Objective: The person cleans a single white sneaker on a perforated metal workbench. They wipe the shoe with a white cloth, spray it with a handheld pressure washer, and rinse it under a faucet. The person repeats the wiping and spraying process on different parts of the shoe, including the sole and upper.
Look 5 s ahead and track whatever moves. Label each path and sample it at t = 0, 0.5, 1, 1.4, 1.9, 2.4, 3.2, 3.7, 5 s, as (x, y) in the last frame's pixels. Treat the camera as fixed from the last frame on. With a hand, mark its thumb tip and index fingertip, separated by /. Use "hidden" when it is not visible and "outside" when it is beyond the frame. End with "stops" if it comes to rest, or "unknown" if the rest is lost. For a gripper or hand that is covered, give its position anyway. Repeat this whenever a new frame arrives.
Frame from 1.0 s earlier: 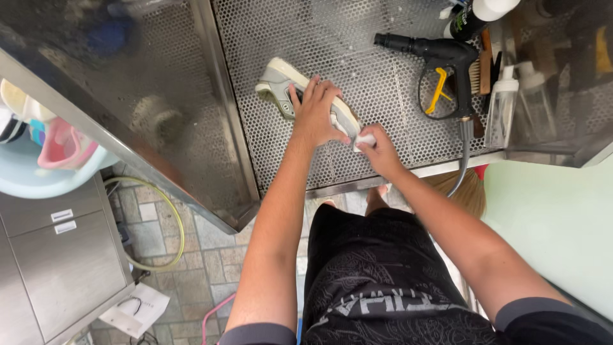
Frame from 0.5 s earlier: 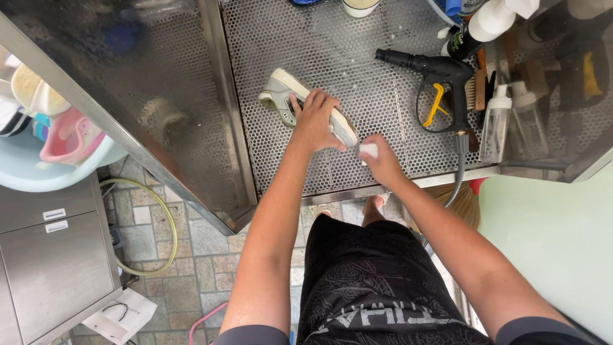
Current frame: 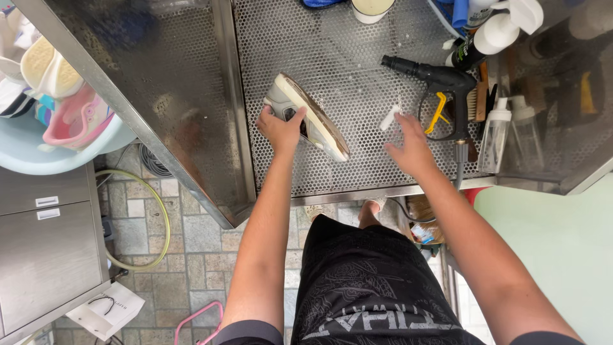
white and grey sneaker: (306, 115) (301, 93) (294, 103) (300, 103) (272, 46) (290, 81) stops
small white cleaning sponge: (390, 118) (378, 100) stops
black pressure washer gun: (443, 84) (443, 84) (423, 107) (421, 130) (435, 125) (410, 108) (398, 108) stops
left hand: (302, 109)/(272, 105) (300, 92)/(291, 72) (309, 122)/(308, 111) (302, 100)/(305, 88) (272, 62)/(253, 31) (317, 95)/(297, 61) (300, 99)/(281, 72) (282, 94)/(278, 76) (304, 98)/(285, 81)
right hand: (388, 145)/(401, 112) (428, 133)/(460, 103) (421, 144)/(429, 129) (419, 175)/(409, 152) (424, 153)/(412, 156) (399, 137)/(398, 125) (390, 127)/(394, 136) (389, 131)/(396, 139) (381, 130)/(389, 137)

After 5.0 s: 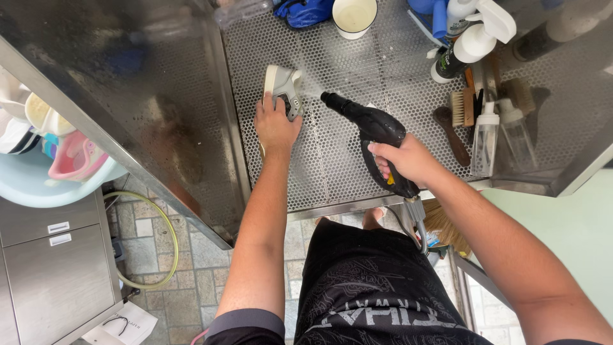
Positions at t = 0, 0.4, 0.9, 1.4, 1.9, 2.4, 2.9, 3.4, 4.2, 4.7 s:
white and grey sneaker: (280, 103) (278, 102) (278, 102) (280, 103) (280, 111) (288, 117) (277, 122) (271, 123) (269, 111) (272, 109)
black pressure washer gun: (378, 130) (374, 137) (372, 145) (373, 132) (383, 131) (380, 156) (368, 167) (367, 168) (363, 178) (370, 177)
left hand: (297, 117)/(278, 102) (297, 117)/(277, 101) (295, 118)/(276, 100) (297, 117)/(276, 100) (266, 104)/(259, 101) (283, 115)/(268, 104) (301, 139)/(284, 113) (267, 119)/(266, 117) (244, 101)/(266, 95) (232, 102)/(266, 93)
right hand: (371, 148)/(379, 154) (368, 156)/(374, 162) (367, 165)/(373, 168) (365, 150)/(372, 156) (376, 150)/(377, 153) (379, 178)/(381, 180) (369, 190)/(372, 190) (370, 192)/(374, 192) (364, 202)/(372, 207) (368, 201)/(376, 206)

